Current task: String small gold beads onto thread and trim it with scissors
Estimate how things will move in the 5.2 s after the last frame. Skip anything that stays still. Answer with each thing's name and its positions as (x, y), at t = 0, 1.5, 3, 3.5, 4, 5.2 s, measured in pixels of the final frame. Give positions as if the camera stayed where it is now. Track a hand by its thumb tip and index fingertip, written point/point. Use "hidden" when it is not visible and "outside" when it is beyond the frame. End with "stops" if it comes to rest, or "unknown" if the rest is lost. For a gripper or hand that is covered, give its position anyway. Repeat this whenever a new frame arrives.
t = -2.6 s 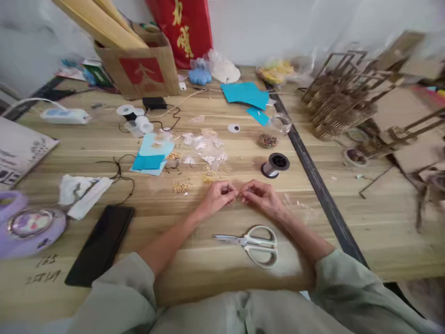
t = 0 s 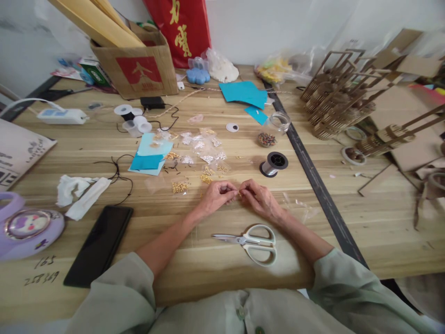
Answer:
right hand: (244, 192)/(242, 193) (238, 200)/(238, 195) (247, 193)/(245, 193) (247, 194)/(246, 195) (248, 193)/(245, 190) (251, 198)/(251, 200)

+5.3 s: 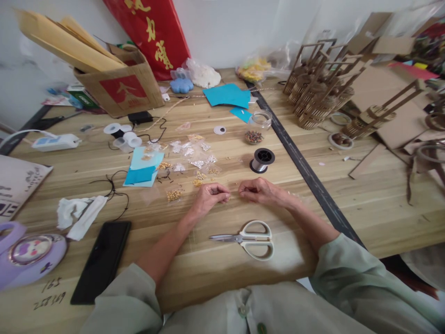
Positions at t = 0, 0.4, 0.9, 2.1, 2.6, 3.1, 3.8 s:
clear thread with small gold beads: (233, 193) (233, 195) (232, 196) (229, 198) (226, 200) (226, 198) (230, 196)
right hand: (241, 196)/(243, 197) (237, 194)/(238, 196) (234, 193)/(235, 195) (237, 192)/(234, 188) (232, 206)/(229, 199) (235, 196)/(234, 198) (235, 193)/(234, 196)

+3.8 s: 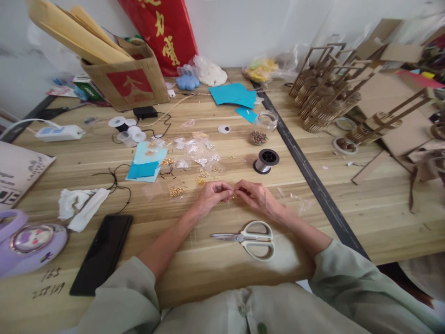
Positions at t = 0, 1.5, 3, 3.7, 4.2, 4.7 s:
right hand: (238, 192)/(237, 195) (241, 192)/(241, 194) (243, 187)/(238, 182) (237, 193)/(234, 194) (236, 197)/(232, 196) (236, 192)/(234, 190)

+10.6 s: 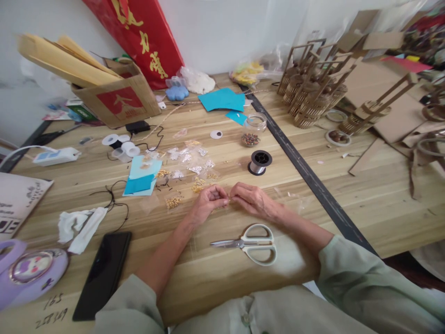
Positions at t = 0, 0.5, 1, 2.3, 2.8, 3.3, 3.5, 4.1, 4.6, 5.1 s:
left hand: (231, 202)/(225, 198) (229, 197)/(228, 194) (229, 196)/(227, 198) (233, 200)/(228, 200) (229, 196)/(226, 197) (230, 198)/(227, 198) (230, 197)/(227, 198) (231, 198)/(226, 198) (231, 198)/(225, 198) (226, 192)/(225, 195)
right hand: (234, 199)/(231, 203) (234, 200)/(230, 203) (234, 199)/(231, 202) (233, 199)/(235, 201) (235, 197)/(232, 191) (230, 198)/(229, 199) (231, 196)/(231, 199) (231, 196)/(231, 198) (230, 198)/(230, 200) (231, 195)/(233, 196)

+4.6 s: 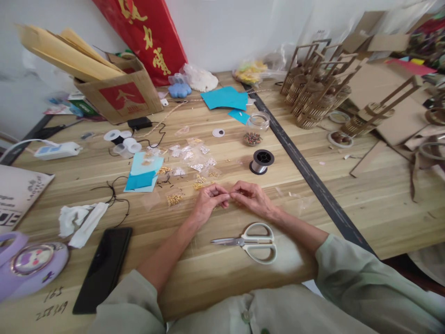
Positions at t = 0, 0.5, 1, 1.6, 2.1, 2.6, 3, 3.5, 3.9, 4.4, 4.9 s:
left hand: (233, 196)/(227, 196) (228, 190)/(226, 193) (225, 190)/(223, 194) (226, 196)/(226, 199) (231, 196)/(232, 199) (233, 199)/(232, 201) (231, 196)/(230, 200) (230, 195)/(231, 199) (229, 195)/(231, 197) stops

